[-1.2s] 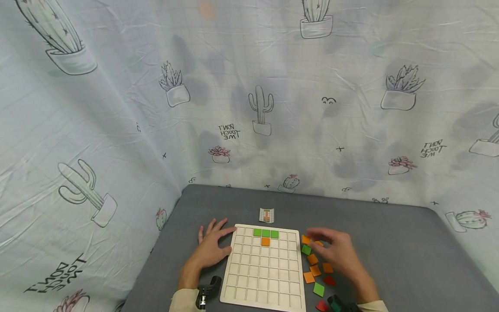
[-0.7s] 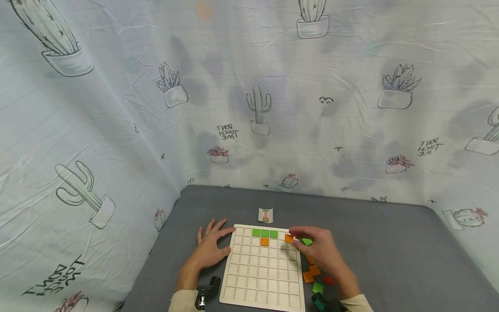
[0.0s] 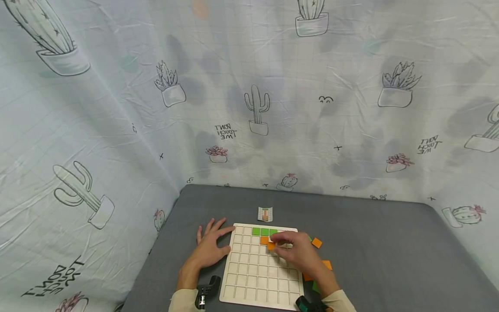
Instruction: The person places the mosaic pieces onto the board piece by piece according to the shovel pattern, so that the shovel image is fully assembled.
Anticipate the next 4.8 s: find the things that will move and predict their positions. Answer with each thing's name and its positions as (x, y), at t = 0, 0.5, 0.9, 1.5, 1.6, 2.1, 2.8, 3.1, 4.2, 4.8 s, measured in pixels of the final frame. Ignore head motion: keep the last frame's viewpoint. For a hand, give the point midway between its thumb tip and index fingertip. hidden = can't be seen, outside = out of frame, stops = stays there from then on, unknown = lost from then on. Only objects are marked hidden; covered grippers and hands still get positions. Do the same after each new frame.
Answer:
orange square tile: (327, 264) (327, 264) (327, 264) (327, 264) (327, 264) (327, 264) (327, 264) (327, 264) (330, 263) (317, 254)
right hand: (269, 247) (263, 249) (262, 250) (263, 249) (267, 250) (303, 251) (327, 259) (328, 261) (329, 264) (317, 256)

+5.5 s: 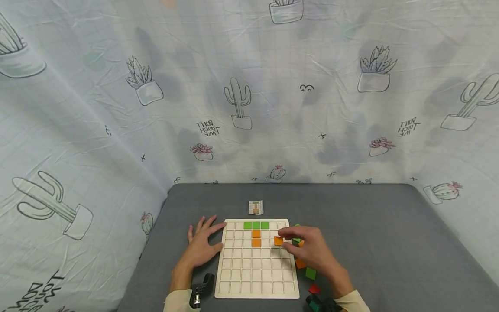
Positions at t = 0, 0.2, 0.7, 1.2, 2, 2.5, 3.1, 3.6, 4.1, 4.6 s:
orange square tile: (278, 241) (272, 243) (261, 249) (257, 252) stops
right hand: (278, 242) (271, 243) (259, 250) (256, 253) (254, 254) (253, 254) (259, 252) (275, 247) (297, 243) (313, 241)

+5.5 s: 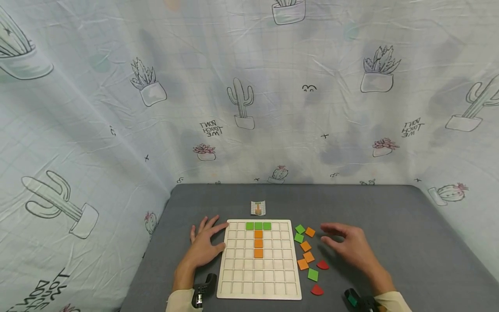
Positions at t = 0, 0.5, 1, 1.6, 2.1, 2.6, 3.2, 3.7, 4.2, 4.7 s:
orange square tile: (310, 231) (310, 231) (310, 231) (310, 232) (310, 232) (310, 232) (312, 232) (307, 235) (298, 242) (288, 248)
right hand: (320, 234) (317, 232) (313, 232) (310, 233) (309, 234) (310, 233) (312, 233) (307, 237) (297, 245) (287, 250)

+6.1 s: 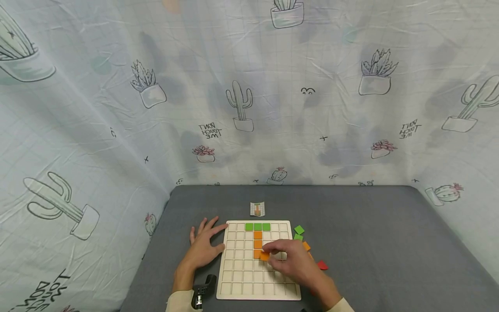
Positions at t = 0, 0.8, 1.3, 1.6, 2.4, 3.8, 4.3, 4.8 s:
right hand: (264, 259) (259, 264) (255, 266) (254, 266) (254, 268) (292, 253) (300, 247) (303, 245)

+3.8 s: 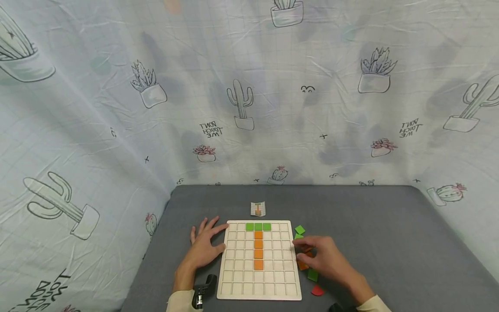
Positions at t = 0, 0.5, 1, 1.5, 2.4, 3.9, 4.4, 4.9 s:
orange square tile: (306, 247) (306, 247) (306, 247) (305, 247) (307, 246) (287, 259) (276, 257) (271, 261)
right hand: (293, 254) (301, 247) (304, 245) (304, 246) (306, 246) (286, 261) (275, 259) (270, 264)

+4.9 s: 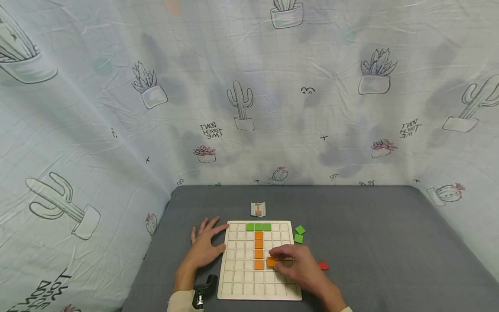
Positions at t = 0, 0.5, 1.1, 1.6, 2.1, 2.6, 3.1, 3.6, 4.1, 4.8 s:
right hand: (270, 264) (268, 266) (266, 267) (270, 265) (286, 258) (302, 256) (305, 257) stops

